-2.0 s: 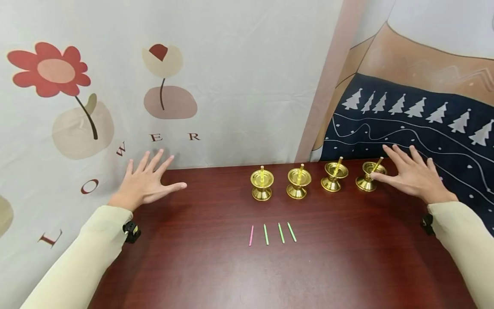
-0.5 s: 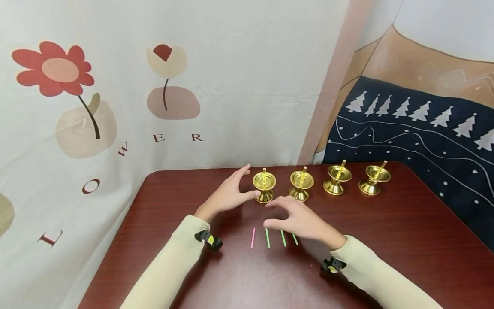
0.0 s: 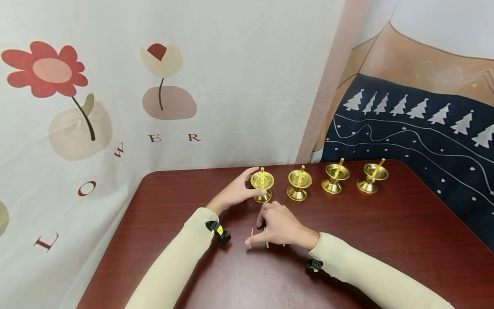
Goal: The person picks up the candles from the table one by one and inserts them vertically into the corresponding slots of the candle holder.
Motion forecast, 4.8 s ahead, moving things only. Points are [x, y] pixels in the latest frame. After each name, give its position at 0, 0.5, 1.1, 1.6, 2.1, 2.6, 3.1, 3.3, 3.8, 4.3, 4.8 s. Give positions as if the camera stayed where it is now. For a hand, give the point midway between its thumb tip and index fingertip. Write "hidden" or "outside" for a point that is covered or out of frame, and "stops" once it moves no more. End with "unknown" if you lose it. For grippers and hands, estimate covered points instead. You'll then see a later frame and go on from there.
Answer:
pink candle: [251, 236] [251, 237] [250, 232] [247, 237] [250, 236] [252, 217] [258, 192] [263, 181] [265, 169] [266, 165] [263, 165]
right hand: [246, 238] [246, 243] [247, 241] [249, 243] [253, 239] [252, 223] [255, 198] [256, 190] [259, 179] [260, 176] [258, 175]

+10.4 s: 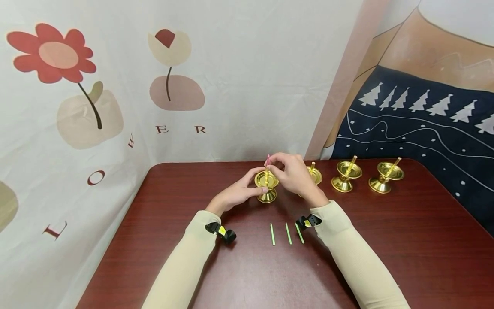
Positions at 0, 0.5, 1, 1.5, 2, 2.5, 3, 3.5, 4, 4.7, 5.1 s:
pink candle: [268, 160] [259, 160] [243, 158] stops
gold candle holder: [266, 185] [259, 184] [245, 183] stops
gold candle holder: [313, 178] [313, 178] [313, 178] [313, 178] [313, 178] [313, 178] [313, 178] [318, 184] [319, 184] [313, 191] [308, 192]
left hand: [260, 179] [252, 178] [237, 177] [223, 150] [254, 152] [287, 172] [296, 169] [302, 171] [303, 175] [294, 181] [289, 181]
right hand: [260, 166] [265, 164] [277, 159] [276, 160] [272, 177] [268, 222] [267, 239] [271, 243] stops

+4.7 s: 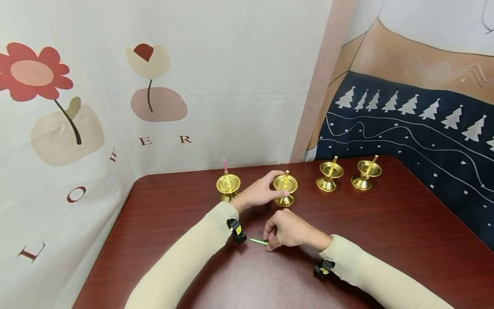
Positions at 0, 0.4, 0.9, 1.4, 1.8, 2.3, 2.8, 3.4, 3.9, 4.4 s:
green candle: [259, 241] [259, 243] [267, 229] [271, 201] [273, 185] [269, 168] [272, 159] [268, 160] stops
gold candle holder: [285, 189] [280, 190] [275, 191] [271, 188] [268, 188] [262, 184] stops
left hand: [280, 183] [275, 184] [270, 184] [265, 183] [263, 182] [257, 179] stops
right hand: [260, 247] [261, 244] [271, 233] [272, 208] [270, 191] [265, 177] [268, 169] [262, 168] [260, 164] [259, 163]

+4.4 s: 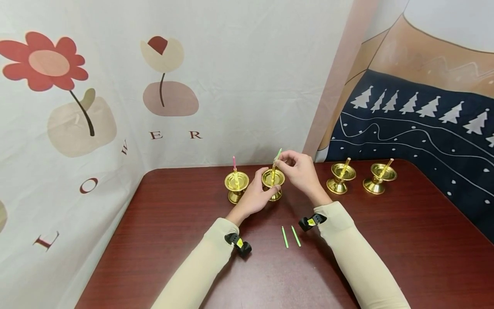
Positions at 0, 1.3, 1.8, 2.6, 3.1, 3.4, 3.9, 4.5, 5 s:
green candle: [278, 155] [277, 156] [277, 156] [275, 157] [275, 157] [276, 157] [274, 158] [273, 159] [268, 157]
right hand: [269, 162] [269, 163] [268, 163] [267, 163] [268, 163] [267, 163] [267, 164] [295, 154] [339, 146]

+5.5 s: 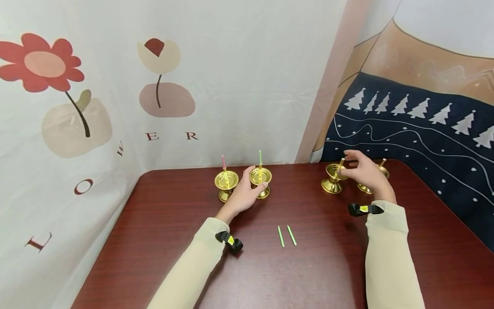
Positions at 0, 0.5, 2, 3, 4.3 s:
gold candle holder: [334, 177] [330, 177] [289, 187] [283, 192] [283, 192]
left hand: [254, 174] [250, 182] [276, 187] stops
right hand: [337, 161] [325, 173] [284, 185] [286, 197] [277, 244]

